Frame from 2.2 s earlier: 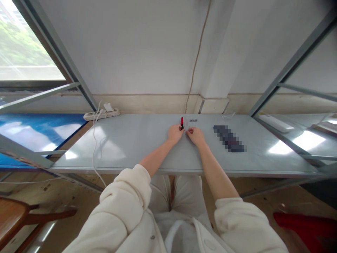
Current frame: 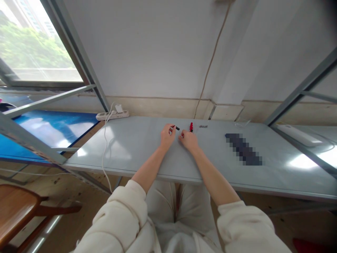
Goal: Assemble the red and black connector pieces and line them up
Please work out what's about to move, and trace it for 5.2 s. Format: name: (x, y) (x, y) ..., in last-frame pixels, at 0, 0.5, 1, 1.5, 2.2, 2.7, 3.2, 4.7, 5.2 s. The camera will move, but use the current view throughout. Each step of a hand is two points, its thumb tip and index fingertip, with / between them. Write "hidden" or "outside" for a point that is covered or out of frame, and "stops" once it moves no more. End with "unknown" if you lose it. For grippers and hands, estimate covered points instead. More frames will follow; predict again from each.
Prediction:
small black connector piece: (177, 129) (180, 132) (179, 127) (160, 126) stops
small black connector piece: (191, 131) (191, 131) (191, 131) (191, 131) (191, 131) (191, 131) (191, 133) (180, 129) (179, 129)
left hand: (175, 128)/(175, 126) (178, 130)/(178, 127) (180, 131)/(177, 125) (161, 128)/(160, 128) (160, 131)/(159, 131) (167, 127)/(161, 119) (189, 139)/(194, 130) (177, 130)/(176, 129) (177, 130)/(175, 128)
right hand: (180, 136)/(182, 136) (179, 134)/(181, 134) (179, 133)/(181, 134) (180, 133)/(180, 131) (183, 131)/(182, 131) (207, 128)/(210, 124) (200, 136)/(200, 135) (185, 132)/(183, 130) (184, 132)/(182, 131)

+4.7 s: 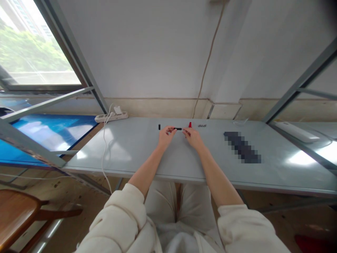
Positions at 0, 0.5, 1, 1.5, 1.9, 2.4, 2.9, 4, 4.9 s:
small black connector piece: (179, 129) (178, 129) (180, 132) (178, 130) (168, 126) (164, 127) stops
small red connector piece: (190, 126) (190, 126) (190, 126) (190, 126) (190, 126) (190, 126) (190, 126) (188, 130) (179, 128)
left hand: (176, 130)/(175, 128) (176, 129)/(174, 128) (179, 133)/(178, 131) (175, 128)/(173, 127) (153, 126)/(154, 126) (154, 126)/(156, 127) (155, 124)/(158, 126) (188, 132)/(189, 131) (176, 129)/(175, 128)
right hand: (184, 132)/(182, 130) (184, 132)/(181, 131) (182, 134)/(179, 126) (178, 132)/(176, 131) (167, 130)/(167, 129) (163, 130)/(163, 129) (170, 129)/(171, 126) (198, 137)/(193, 132) (189, 132)/(187, 132)

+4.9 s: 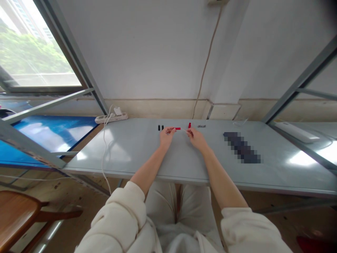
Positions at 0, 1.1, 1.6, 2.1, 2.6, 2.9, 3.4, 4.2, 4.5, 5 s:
small red connector piece: (178, 129) (176, 127) (182, 127) (180, 130) (174, 129) (168, 129) stops
small red connector piece: (190, 127) (190, 127) (190, 127) (190, 127) (190, 127) (190, 127) (190, 127) (187, 129) (186, 130) (178, 129)
left hand: (175, 129)/(174, 129) (173, 128)/(173, 128) (180, 131)/(180, 126) (178, 128)/(178, 128) (168, 124)/(169, 124) (160, 124)/(163, 126) (170, 127)/(171, 128) (189, 130)/(190, 127) (186, 131)/(186, 130) (176, 130)/(174, 130)
right hand: (188, 133)/(186, 133) (189, 130)/(186, 130) (188, 129)/(186, 127) (184, 129)/(185, 130) (174, 133)/(175, 133) (168, 132)/(169, 133) (174, 135)/(176, 131) (192, 136)/(191, 132) (189, 135)/(191, 130) (189, 132)/(188, 131)

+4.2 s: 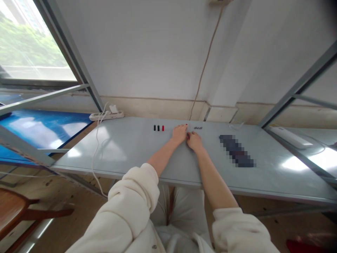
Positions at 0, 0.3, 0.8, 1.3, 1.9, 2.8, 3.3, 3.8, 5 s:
small red connector piece: (183, 130) (182, 131) (174, 129) (172, 129) (174, 132) (166, 128) stops
small red connector piece: (186, 124) (186, 124) (186, 124) (186, 124) (186, 124) (186, 124) (186, 124) (180, 126) (174, 128)
left hand: (185, 131)/(187, 128) (182, 132)/(182, 131) (172, 131)/(170, 130) (170, 130)/(169, 129) (172, 130)/(172, 129) (163, 127)/(165, 129) (176, 138)/(177, 139) (175, 136)/(175, 130) (171, 130)/(170, 128)
right hand: (188, 137)/(187, 133) (185, 136)/(187, 131) (185, 134)/(184, 132) (184, 127)/(184, 129) (173, 135)/(173, 134) (169, 132)/(171, 130) (187, 129)/(192, 129) (180, 129)/(181, 130) (179, 133)/(178, 132)

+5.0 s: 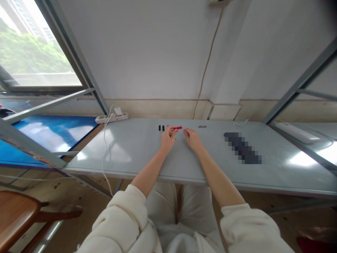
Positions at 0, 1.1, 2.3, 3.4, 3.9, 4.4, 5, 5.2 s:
left hand: (176, 129)/(175, 128) (180, 134)/(179, 132) (175, 131)/(175, 133) (177, 134)/(177, 135) (177, 134)/(177, 135) (177, 135)/(176, 125) (176, 133)/(176, 127) (176, 131)/(177, 130)

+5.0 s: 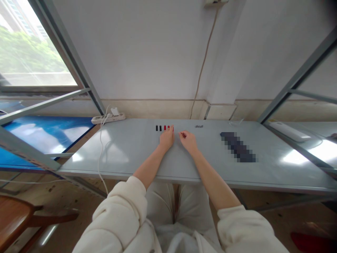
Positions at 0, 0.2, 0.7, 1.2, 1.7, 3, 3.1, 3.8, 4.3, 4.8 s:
small red connector piece: (168, 127) (168, 127) (168, 127) (168, 127) (168, 127) (168, 127) (168, 127) (173, 130) (176, 131) (177, 131)
small red connector piece: (173, 129) (175, 131) (179, 132) (177, 133) (175, 135) (185, 125) stops
left hand: (173, 133)/(174, 127) (174, 131)/(174, 129) (177, 131)/(177, 133) (174, 129)/(174, 133) (174, 130)/(174, 134) (175, 136)/(174, 129) (174, 136)/(172, 127) (171, 134)/(169, 124) (174, 132)/(174, 130) (175, 131)/(174, 130)
right hand: (180, 134)/(179, 136) (181, 132)/(181, 135) (184, 128)/(184, 137) (180, 130)/(179, 134) (175, 138)/(176, 139) (187, 129)/(188, 128) (188, 130)/(188, 127) (181, 134)/(180, 137) (182, 129)/(181, 136) (181, 128)/(181, 134)

